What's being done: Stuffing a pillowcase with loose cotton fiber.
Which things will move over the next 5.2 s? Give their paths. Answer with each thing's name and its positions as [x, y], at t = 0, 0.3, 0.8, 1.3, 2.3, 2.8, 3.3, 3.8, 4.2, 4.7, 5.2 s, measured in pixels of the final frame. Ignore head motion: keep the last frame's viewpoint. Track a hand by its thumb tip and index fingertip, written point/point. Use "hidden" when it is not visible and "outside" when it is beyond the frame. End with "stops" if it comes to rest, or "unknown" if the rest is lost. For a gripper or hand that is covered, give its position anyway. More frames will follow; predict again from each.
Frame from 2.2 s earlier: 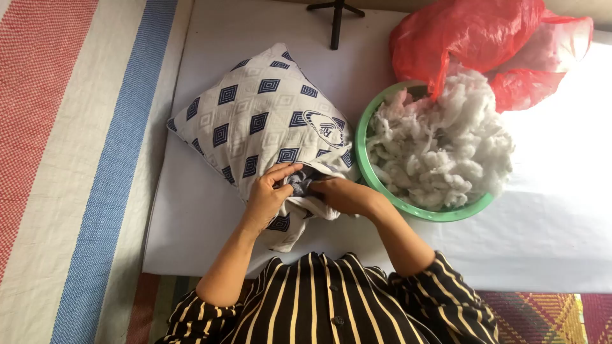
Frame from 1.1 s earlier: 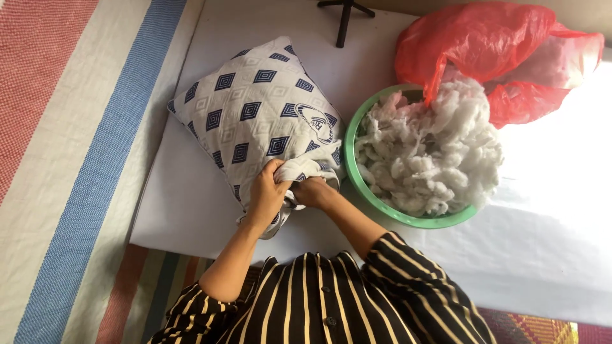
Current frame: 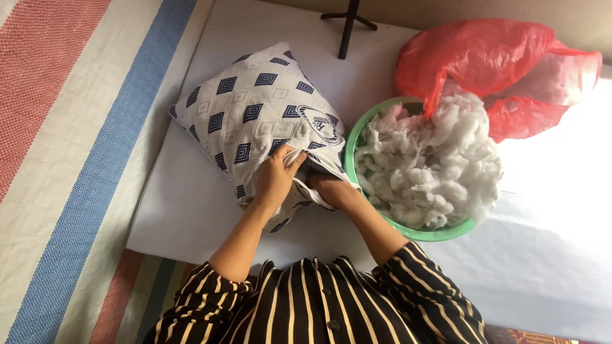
clump of white cotton: hidden hidden hidden hidden [444, 125] [465, 117] [451, 126] [301, 195] hidden hidden hidden
left hand: [306, 154]/[295, 154] [300, 155]/[291, 159] [297, 162]/[289, 169] [298, 163]/[290, 168] [297, 164]/[290, 170] [298, 164]/[290, 171] [296, 164]/[292, 168] [298, 166]/[291, 167] [299, 168]/[295, 168] [298, 166]/[294, 169] [304, 166]/[300, 171]
right hand: [318, 184]/[311, 179] [336, 192]/[319, 182] [438, 164]/[467, 145] [411, 178]/[402, 159] [432, 146]/[435, 133] [480, 132]/[477, 111] [472, 141]/[469, 97] [307, 189]/[300, 178] [291, 183]/[287, 181] [301, 198]/[292, 194] [316, 203]/[302, 199]

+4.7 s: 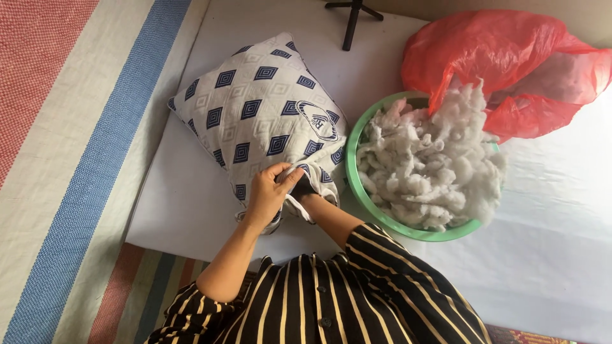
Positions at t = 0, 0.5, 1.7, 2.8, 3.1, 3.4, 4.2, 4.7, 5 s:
white pillowcase with navy diamonds: [259, 119] [259, 122] [265, 126] [264, 124] [264, 124] [264, 119] [268, 116] [263, 108] [260, 109]
clump of white cotton: hidden hidden [436, 156] [312, 186] hidden hidden hidden hidden hidden
left hand: [301, 172]/[297, 175] [308, 172]/[303, 176] [302, 169]/[300, 176] [302, 165]/[300, 169] [307, 171]/[304, 172] [316, 175]/[310, 170] [308, 179]/[300, 168] [305, 155]/[297, 153] [298, 151]/[290, 149]
right hand: [303, 202]/[294, 198] [319, 208]/[304, 203] [428, 180]/[423, 169] [316, 196]/[313, 177] [299, 197]/[299, 192] [302, 179]/[298, 174] [291, 162]/[288, 158] [297, 167]/[294, 164] [317, 179]/[305, 173]

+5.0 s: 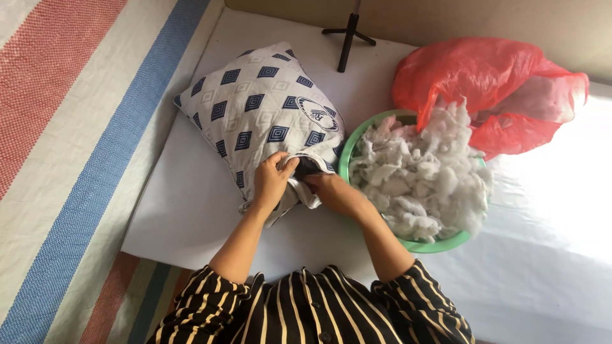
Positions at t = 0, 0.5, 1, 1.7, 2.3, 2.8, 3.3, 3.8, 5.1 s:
clump of white cotton: hidden [403, 149] [403, 149] [443, 137] [338, 162] [304, 190] hidden hidden hidden
left hand: [297, 159]/[289, 157] [296, 166]/[291, 164] [296, 167]/[291, 167] [297, 168]/[294, 169] [298, 165]/[295, 165] stops
right hand: [315, 187]/[303, 180] [383, 186]/[375, 139] [388, 174]/[388, 163] [450, 157]/[455, 139] [348, 170]/[350, 157] [296, 186]/[296, 180] [296, 183]/[290, 173] [308, 183]/[304, 170] [384, 152]/[386, 142]

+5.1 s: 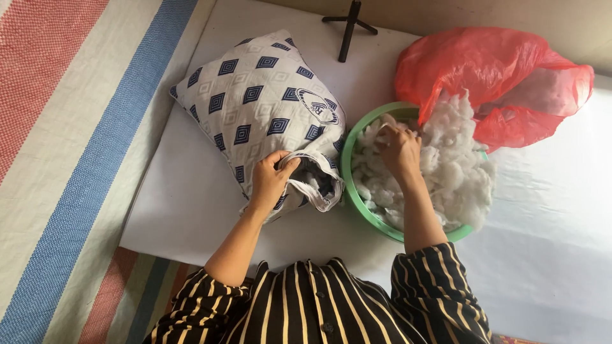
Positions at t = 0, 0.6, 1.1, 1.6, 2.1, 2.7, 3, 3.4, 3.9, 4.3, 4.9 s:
clump of white cotton: hidden hidden hidden hidden [448, 108] [448, 108] [448, 108] [442, 119] [480, 108] [433, 142] hidden
left hand: [298, 160]/[295, 160] [298, 160]/[296, 160] [307, 165]/[301, 159] [314, 170]/[309, 163] [309, 171]/[305, 166] [298, 163]/[297, 162] stops
right hand: [380, 144]/[382, 134] [401, 133]/[405, 125] [304, 183]/[297, 176] [289, 172]/[284, 167] [298, 167]/[292, 165] [349, 176]/[332, 162] [437, 111]/[448, 90] [427, 135]/[445, 115] [478, 129]/[488, 113] [387, 171]/[390, 151] [388, 168]/[382, 152]

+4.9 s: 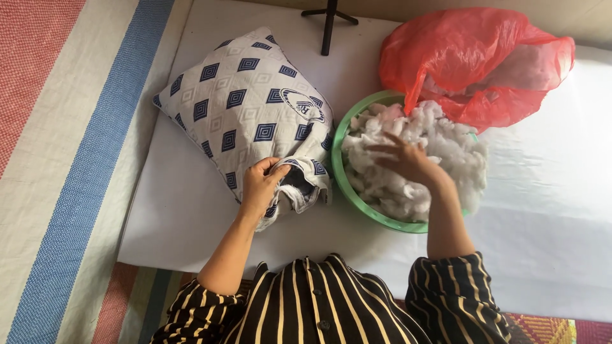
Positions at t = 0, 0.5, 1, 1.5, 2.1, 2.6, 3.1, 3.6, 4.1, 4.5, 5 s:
clump of white cotton: [427, 115] [422, 117] [422, 115] [472, 141] [451, 114] [318, 163] hidden hidden hidden hidden hidden
right hand: [378, 164]/[371, 147] [405, 138]/[437, 99] [416, 125]/[430, 113] [465, 145]/[483, 132] [443, 126]/[457, 114] [323, 170]/[325, 156] [286, 172]/[281, 166] [284, 171]/[278, 168] [299, 179]/[287, 173] [338, 172]/[331, 164] [382, 165]/[402, 144]

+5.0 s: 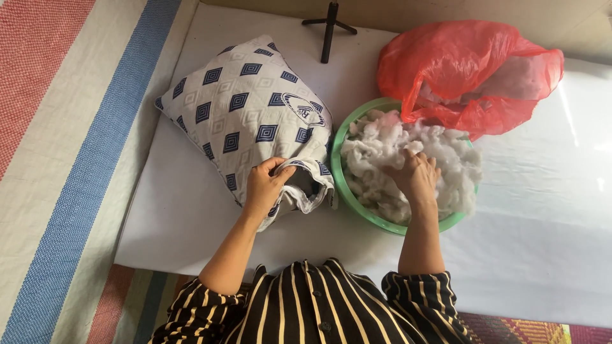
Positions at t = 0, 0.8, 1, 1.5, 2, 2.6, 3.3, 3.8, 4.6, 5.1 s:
clump of white cotton: [411, 151] [411, 137] [415, 136] [375, 151] hidden hidden hidden hidden hidden hidden
clump of white cotton: hidden hidden hidden hidden hidden hidden hidden hidden [367, 144] [392, 126]
left hand: [294, 168]/[291, 165] [293, 168]/[291, 165] [292, 168]/[290, 166] [291, 165]/[289, 164] [295, 169]/[290, 160] [305, 184]/[303, 174] [295, 177]/[292, 170] [286, 169]/[286, 167] stops
right hand: [384, 171]/[403, 150] [412, 143]/[427, 126] [421, 143]/[435, 115] [398, 154]/[407, 132] [303, 190]/[295, 176] [285, 183]/[279, 174] [283, 192]/[277, 185] [347, 154]/[343, 143] [364, 157]/[359, 144] [402, 128]/[408, 114]

